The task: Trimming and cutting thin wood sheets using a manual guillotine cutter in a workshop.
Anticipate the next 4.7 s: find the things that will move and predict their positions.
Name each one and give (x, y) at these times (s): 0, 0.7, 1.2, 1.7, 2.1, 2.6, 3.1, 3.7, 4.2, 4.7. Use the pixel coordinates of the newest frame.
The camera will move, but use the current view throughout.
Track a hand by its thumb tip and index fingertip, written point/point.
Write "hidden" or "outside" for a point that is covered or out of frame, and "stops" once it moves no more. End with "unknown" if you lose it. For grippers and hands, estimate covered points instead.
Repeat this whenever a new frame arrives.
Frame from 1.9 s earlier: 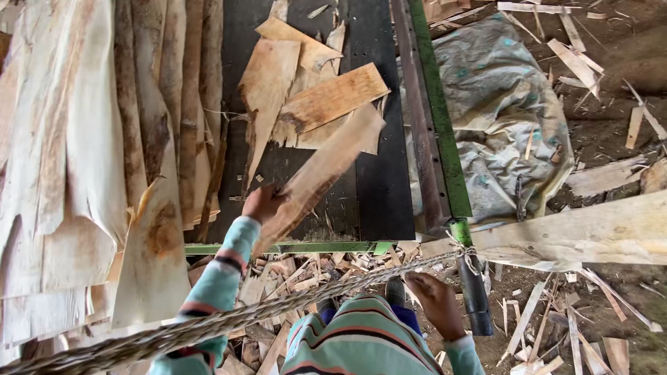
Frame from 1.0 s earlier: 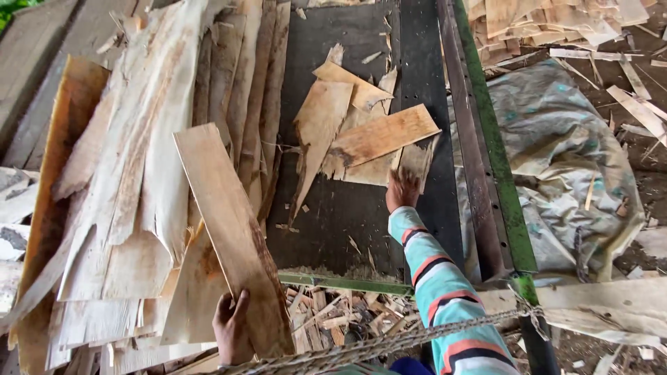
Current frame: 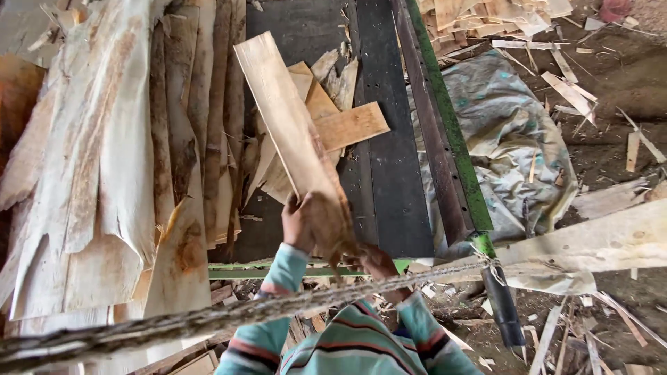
green guillotine blade arm with handle: (448, 141) (448, 141) (437, 147) (450, 148) (433, 148) (440, 142) (443, 142) (437, 143) (426, 145) (425, 137)
long veneer strip with dark edge: (296, 146) (298, 213) (332, 196) (335, 203) (326, 188) (386, 187) (397, 181) (399, 155) (397, 153) (371, 180)
left hand: (308, 196)/(307, 190) (321, 213)/(321, 207) (356, 194)/(355, 198) (357, 199)/(353, 199) (353, 190)/(348, 189) (369, 230)/(354, 212) (393, 241)/(389, 244) (397, 209)/(391, 208) (395, 209)/(389, 208) (370, 235)/(364, 230)
right hand: (364, 257)/(352, 242) (459, 268)/(457, 257) (461, 286)/(469, 270) (482, 287)/(489, 272) (452, 289)/(463, 279) (461, 286)/(469, 270) (469, 283)/(480, 260) (460, 283)/(477, 261) (441, 288)/(457, 270) (456, 291)/(471, 278)

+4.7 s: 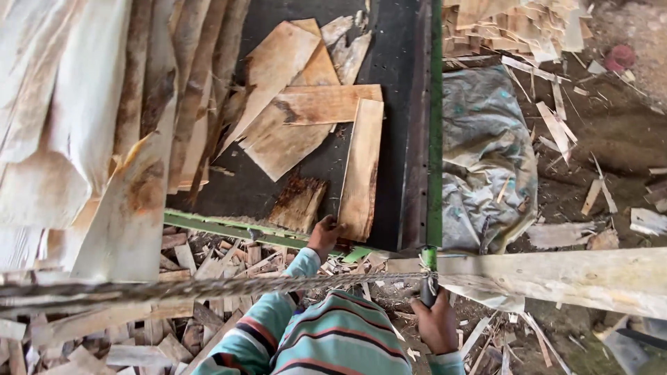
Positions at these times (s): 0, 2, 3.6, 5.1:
green guillotine blade arm with handle: (427, 141) (438, 119) hidden (456, 126)
rectangular orange veneer piece: (325, 104) (325, 104) (348, 146) (283, 221)
left hand: (345, 224)/(340, 217) (222, 183)/(220, 171) (347, 149)/(346, 149) (248, 235)/(253, 224)
right hand: (413, 299)/(430, 289) (438, 289)/(452, 276) unknown

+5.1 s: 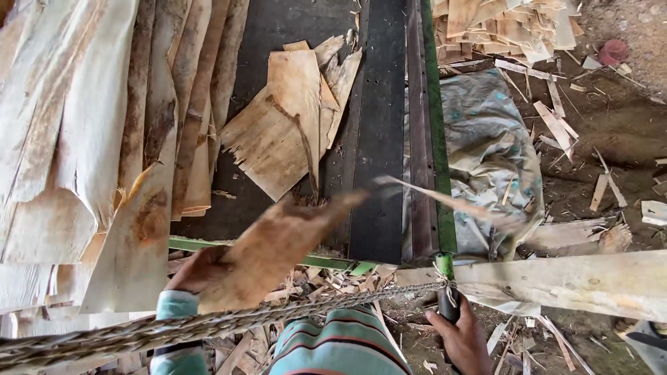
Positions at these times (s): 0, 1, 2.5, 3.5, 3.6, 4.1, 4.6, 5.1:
green guillotine blade arm with handle: (429, 146) (437, 164) (438, 159) (426, 165) (427, 166) (418, 157) (429, 116) (428, 131)
rectangular orange veneer piece: (266, 255) (332, 219) (357, 191) (384, 173) (382, 174) (371, 174) (298, 233) hidden
left hand: (232, 272)/(237, 260) (309, 206)/(315, 197) (335, 222)/(335, 198) (373, 191)/(361, 189) (373, 191)/(361, 189) (366, 191)/(354, 187) (308, 244)/(305, 229) (155, 199)/(148, 182)
right hand: (430, 311)/(442, 295) (438, 316)/(452, 293) (436, 314)/(452, 302) (424, 306)/(439, 294) (430, 305)/(445, 293) (409, 308)/(429, 291) (439, 299)/(455, 284) (444, 306)/(457, 289)

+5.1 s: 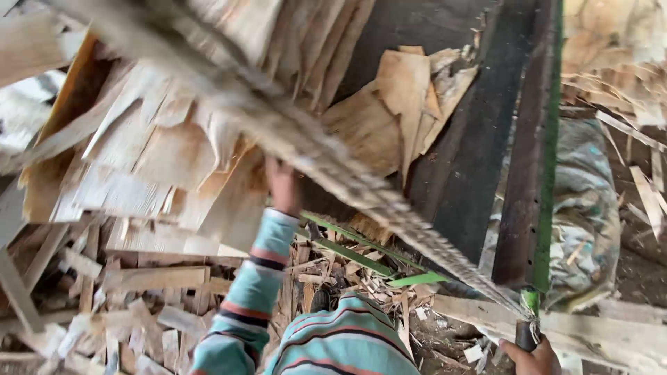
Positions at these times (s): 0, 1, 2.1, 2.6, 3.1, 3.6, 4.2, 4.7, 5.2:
green guillotine blade arm with handle: (537, 161) (543, 176) (548, 184) (548, 189) (549, 190) (552, 201) (537, 199) (582, 206) (532, 202)
pale veneer piece with pointed tail: (404, 92) (449, 131) (427, 159) (427, 160) (430, 159) (431, 188) (447, 203) (449, 207) (440, 212)
left hand: (283, 149)/(273, 133) (448, 238)/(442, 241) (408, 166)/(392, 168) (407, 165)/(390, 159) (406, 158)/(402, 159) (422, 211)/(417, 204) (438, 228)/(433, 226) stops
right hand: (504, 340)/(521, 329) (500, 337)/(517, 332) (508, 330)/(522, 334) (508, 330)/(522, 332) (511, 325)/(528, 325) (518, 325)/(527, 325) (502, 327)/(515, 322) (569, 346)/(577, 339) (497, 335)/(511, 330)

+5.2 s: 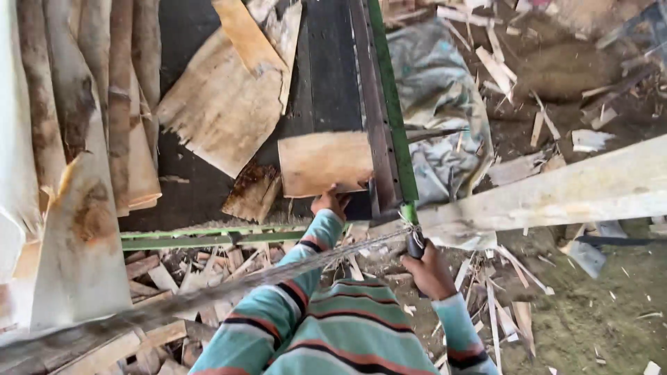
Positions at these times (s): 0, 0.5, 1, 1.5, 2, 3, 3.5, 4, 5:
green guillotine blade arm with handle: (386, 120) (386, 117) (409, 108) (382, 121) (393, 106) (383, 121) (383, 127) (382, 108) (390, 81)
pale veneer piece with pointed tail: (325, 164) (326, 159) (328, 158) (322, 166) (327, 148) (340, 144) (339, 145) (318, 138) hidden
left hand: (331, 181)/(328, 182) (297, 171)/(270, 165) (298, 166)/(283, 164) (289, 165)/(277, 159) (316, 186)/(319, 172) (321, 162)/(313, 155) (322, 163)/(313, 159) (310, 168)/(300, 162) (181, 171)/(181, 166)
right hand: (402, 252)/(414, 241) (403, 250)/(418, 239) (437, 240)/(450, 228) (390, 268)/(405, 253) (408, 243)/(418, 235) (399, 246)/(413, 232) (393, 251)/(405, 237) (393, 247)/(407, 238) (412, 249)/(429, 240)

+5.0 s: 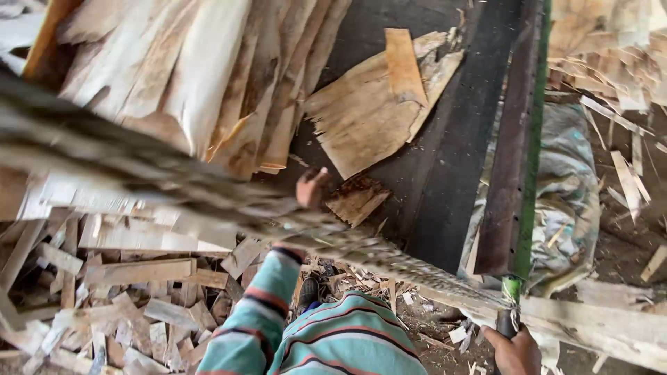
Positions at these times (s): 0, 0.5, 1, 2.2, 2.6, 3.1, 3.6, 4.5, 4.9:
green guillotine blade arm with handle: (523, 156) (520, 169) (521, 174) (520, 183) (523, 187) (524, 191) (517, 187) stops
wide ragged veneer sheet: (367, 112) (369, 114) (393, 98) (408, 173) (419, 175) (423, 200) (411, 214) (339, 197) (343, 175)
jagged brown-streaked veneer strip: hidden hidden hidden hidden hidden hidden hidden (455, 210) (464, 252)
left hand: (312, 163)/(307, 158) (369, 178)/(364, 160) (359, 114)/(359, 118) (358, 214)/(354, 201) (361, 219)/(359, 204) (361, 234)/(359, 223) (353, 254)/(355, 246) (306, 239)/(308, 234) (319, 237)/(322, 224)
right hand: (486, 329)/(506, 328) (486, 330)/(501, 334) (489, 329)/(501, 336) (493, 328)/(504, 332) (495, 329)/(507, 329) (543, 329)/(508, 315) (436, 283)/(434, 287) (467, 292)/(466, 284) (451, 285)/(461, 284)

